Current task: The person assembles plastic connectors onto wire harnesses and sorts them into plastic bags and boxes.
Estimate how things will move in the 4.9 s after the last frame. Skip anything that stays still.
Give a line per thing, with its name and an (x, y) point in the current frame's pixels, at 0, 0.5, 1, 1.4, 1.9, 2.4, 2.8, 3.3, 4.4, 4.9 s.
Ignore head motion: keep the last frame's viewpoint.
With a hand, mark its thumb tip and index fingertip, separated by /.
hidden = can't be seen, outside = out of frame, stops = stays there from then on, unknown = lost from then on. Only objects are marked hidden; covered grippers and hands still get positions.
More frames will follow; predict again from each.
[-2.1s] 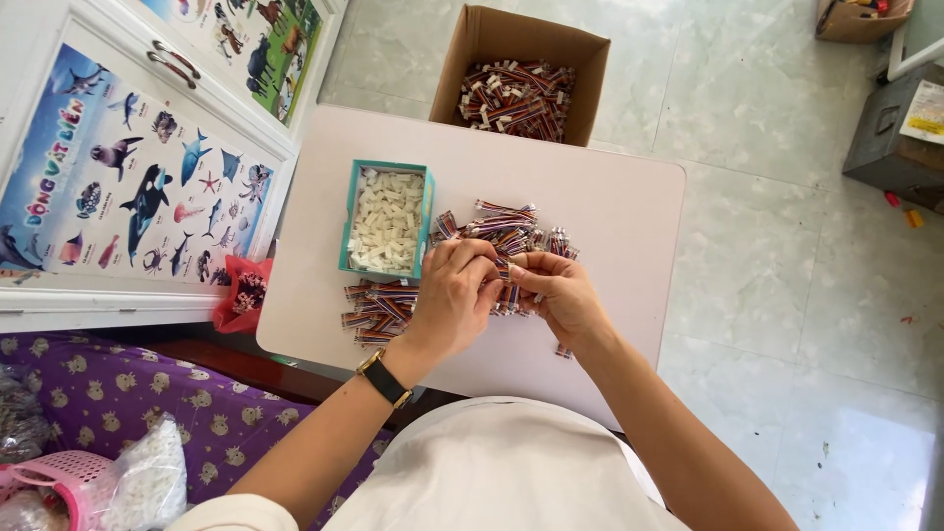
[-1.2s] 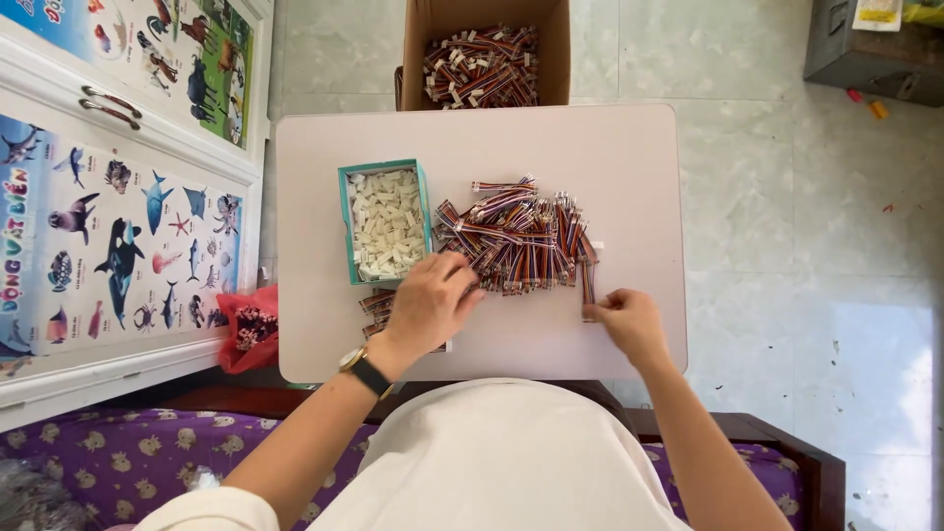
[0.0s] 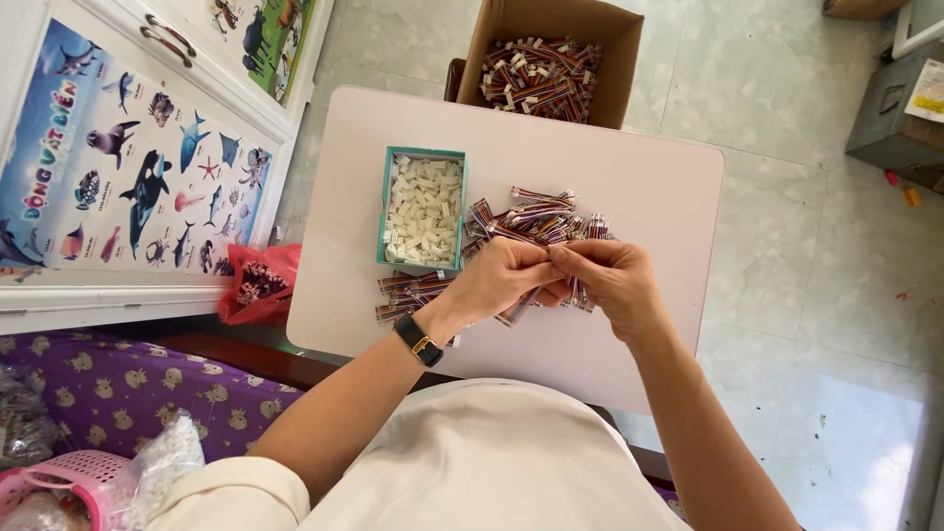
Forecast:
multicolored wire harness: (531, 292) (511, 285) (505, 289) (496, 291) (498, 292) (499, 288) (497, 284) (498, 285) (506, 280) (506, 281)
white plastic connector: hidden (561, 259) (550, 280) (547, 279) (546, 280) (547, 278) (543, 277) (545, 278) (539, 272) (540, 272)
left hand: (563, 266)/(572, 277) (531, 259)/(540, 269) (539, 283)/(543, 295) (535, 283)/(530, 298) (535, 284)/(528, 296) (533, 280)/(529, 294) (534, 276)/(527, 290) (534, 278)/(528, 292) (541, 273)/(521, 294) (536, 273)/(528, 289)
right hand: (563, 253)/(553, 255) (571, 260)/(557, 250) (554, 281)/(544, 275) (562, 271)/(549, 265) (560, 274)/(548, 267) (562, 273)/(548, 265) (557, 271)/(547, 264) (559, 272)/(548, 265) (546, 269)/(541, 263) (551, 265)/(546, 261)

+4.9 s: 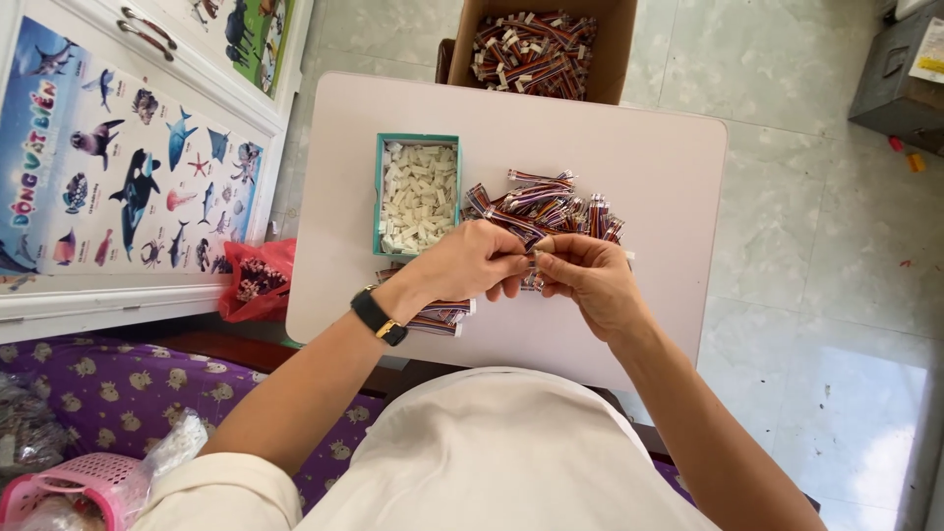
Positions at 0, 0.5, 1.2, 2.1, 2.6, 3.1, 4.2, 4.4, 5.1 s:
multicolored wire harness: (499, 270) (456, 297) hidden hidden hidden hidden hidden hidden hidden
multicolored wire harness: hidden (599, 251) (573, 244) (551, 290) (544, 303) (536, 287) (518, 299) stops
white plastic connector: (534, 260) (487, 294) hidden hidden hidden hidden hidden hidden hidden
left hand: (529, 261)/(521, 277) (481, 299)/(475, 299) (577, 248)/(595, 257) (575, 272)/(584, 281) (566, 283)/(577, 292) (559, 266)/(570, 272) (542, 283)/(551, 288) stops
right hand: (545, 253)/(540, 248) (590, 264)/(594, 263) (596, 269)/(588, 286) (587, 245)/(571, 250) (580, 247)/(566, 255) (588, 239)/(572, 253) (567, 276)/(554, 255) (560, 282)/(551, 273) (563, 272)/(551, 262)

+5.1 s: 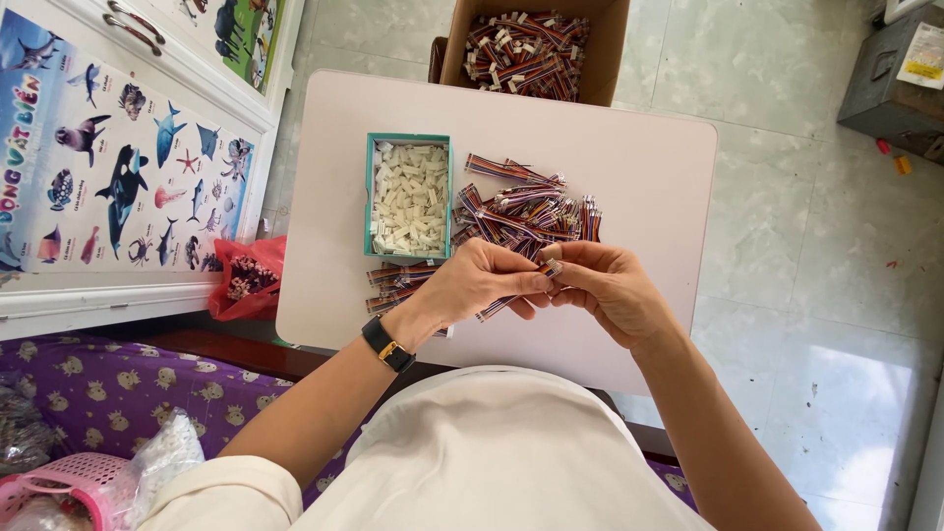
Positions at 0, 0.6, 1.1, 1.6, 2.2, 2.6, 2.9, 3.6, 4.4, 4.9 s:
multicolored wire harness: (512, 294) (498, 295) (497, 293) (499, 289) (499, 286) (501, 285) (505, 279) (504, 270) stops
left hand: (541, 279)/(549, 284) (532, 287)/(533, 297) (533, 284)/(533, 299) (533, 284)/(533, 296) (535, 280)/(530, 289) (542, 277)/(535, 286) (532, 271)/(525, 286) (535, 265)/(524, 281) (528, 267)/(524, 279) (520, 267)/(505, 266)

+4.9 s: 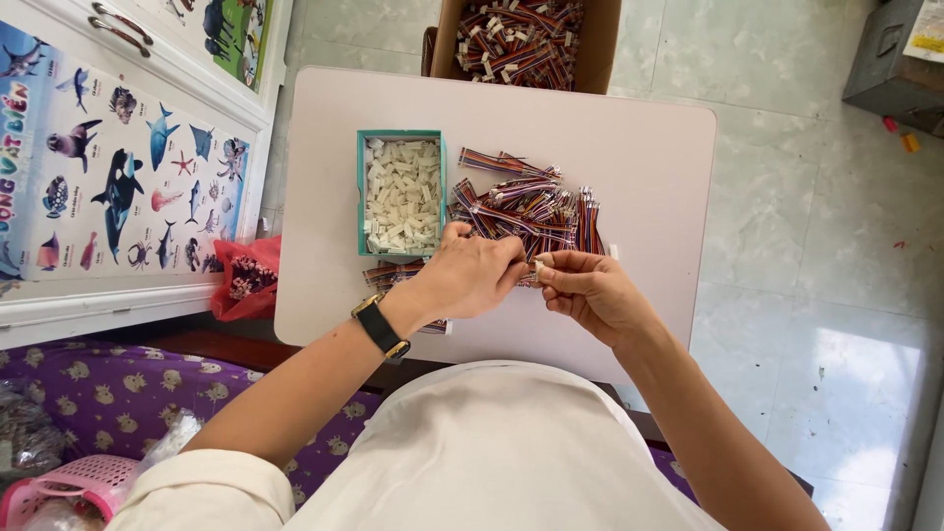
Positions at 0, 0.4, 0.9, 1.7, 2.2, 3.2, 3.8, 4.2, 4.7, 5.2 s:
multicolored wire harness: (506, 270) (514, 263) (517, 260) (519, 245) (516, 231) (512, 243) (510, 244) (506, 246) (502, 251) (497, 254)
white plastic connector: (538, 267) (548, 259) (546, 252) (548, 237) (551, 227) (542, 243) (537, 244) stops
left hand: (521, 269)/(506, 267) (520, 271)/(528, 258) (524, 260)/(534, 255) (534, 245)/(527, 241) (529, 241)/(523, 237) (523, 247)/(515, 243) (525, 254)/(518, 247) (521, 248)/(513, 244) (519, 255)/(509, 257) (524, 264)/(518, 270)
right hand: (547, 266)/(542, 260) (555, 258)/(549, 252) (555, 251)/(550, 246) (560, 234)/(553, 229) (561, 227)/(554, 222) (552, 240)/(546, 236) (549, 240)/(542, 236) (546, 242)/(540, 238) stops

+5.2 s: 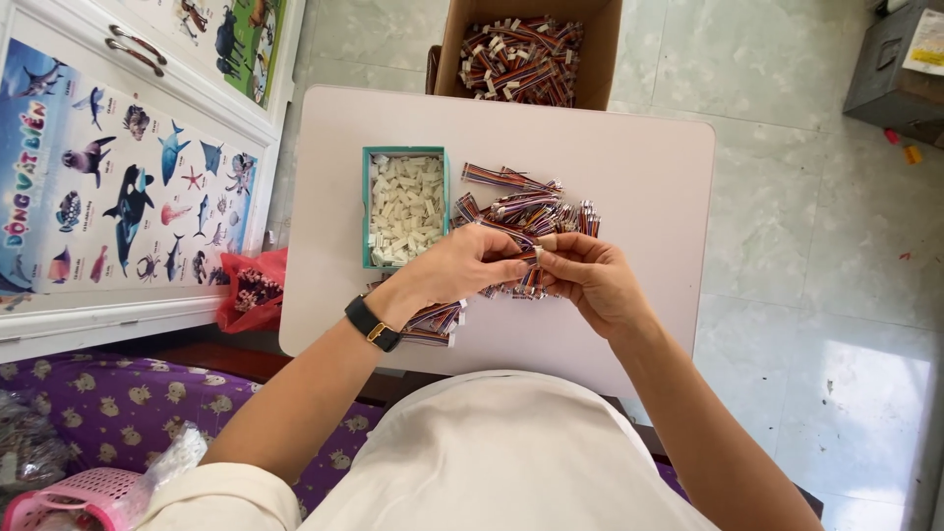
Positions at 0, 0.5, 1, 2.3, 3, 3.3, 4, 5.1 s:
multicolored wire harness: (501, 258) (502, 257) (440, 271) hidden hidden hidden hidden hidden
multicolored wire harness: hidden hidden hidden hidden (540, 221) (550, 214) (555, 247) (554, 247)
white plastic connector: (537, 254) (532, 254) (469, 272) hidden hidden hidden hidden hidden
handful of white plastic connectors: hidden hidden hidden (413, 170) (595, 265) (588, 282) (635, 259) (618, 253)
left hand: (527, 268)/(523, 274) (513, 261)/(510, 262) (458, 290)/(460, 274) (399, 235)/(392, 248) (499, 220)/(495, 215) (545, 256)/(546, 239) (570, 222)/(584, 225) (584, 231)/(589, 243)
right hand: (546, 252)/(541, 242) (540, 253)/(537, 246) (491, 214)/(487, 198) (395, 159)/(398, 184) (582, 208)/(559, 228) (559, 236)/(553, 254) (604, 220)/(583, 228) (590, 207)/(581, 228)

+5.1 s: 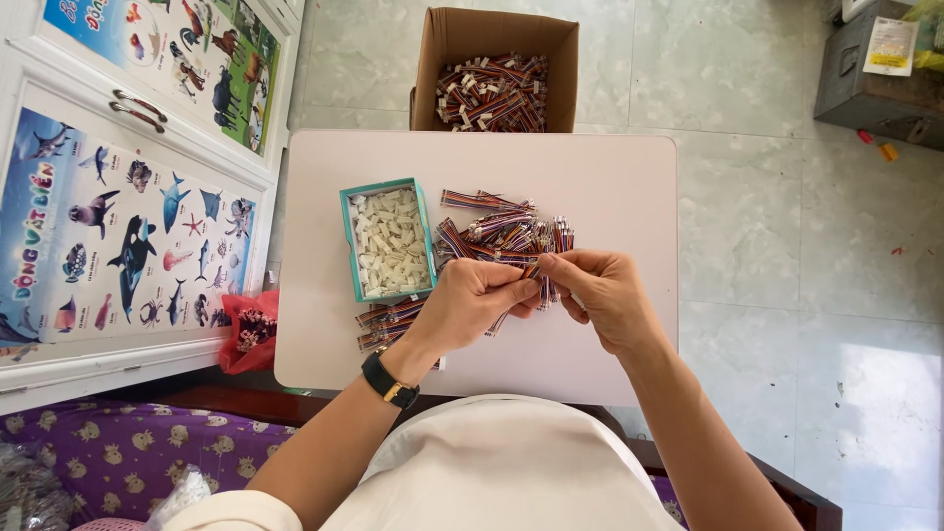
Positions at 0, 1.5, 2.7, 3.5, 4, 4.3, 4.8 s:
multicolored wire harness: (512, 298) (498, 328) (507, 341) stops
handful of white plastic connectors: (578, 302) (573, 341) (608, 335) stops
white plastic connector: hidden (534, 301) (556, 322) stops
left hand: (538, 284)/(546, 294) (520, 314)/(532, 317) (544, 333)/(546, 343) stops
right hand: (547, 256)/(541, 277) (545, 300)/(533, 292) (567, 323)/(553, 307) (570, 320)/(560, 309) (570, 321)/(557, 311) stops

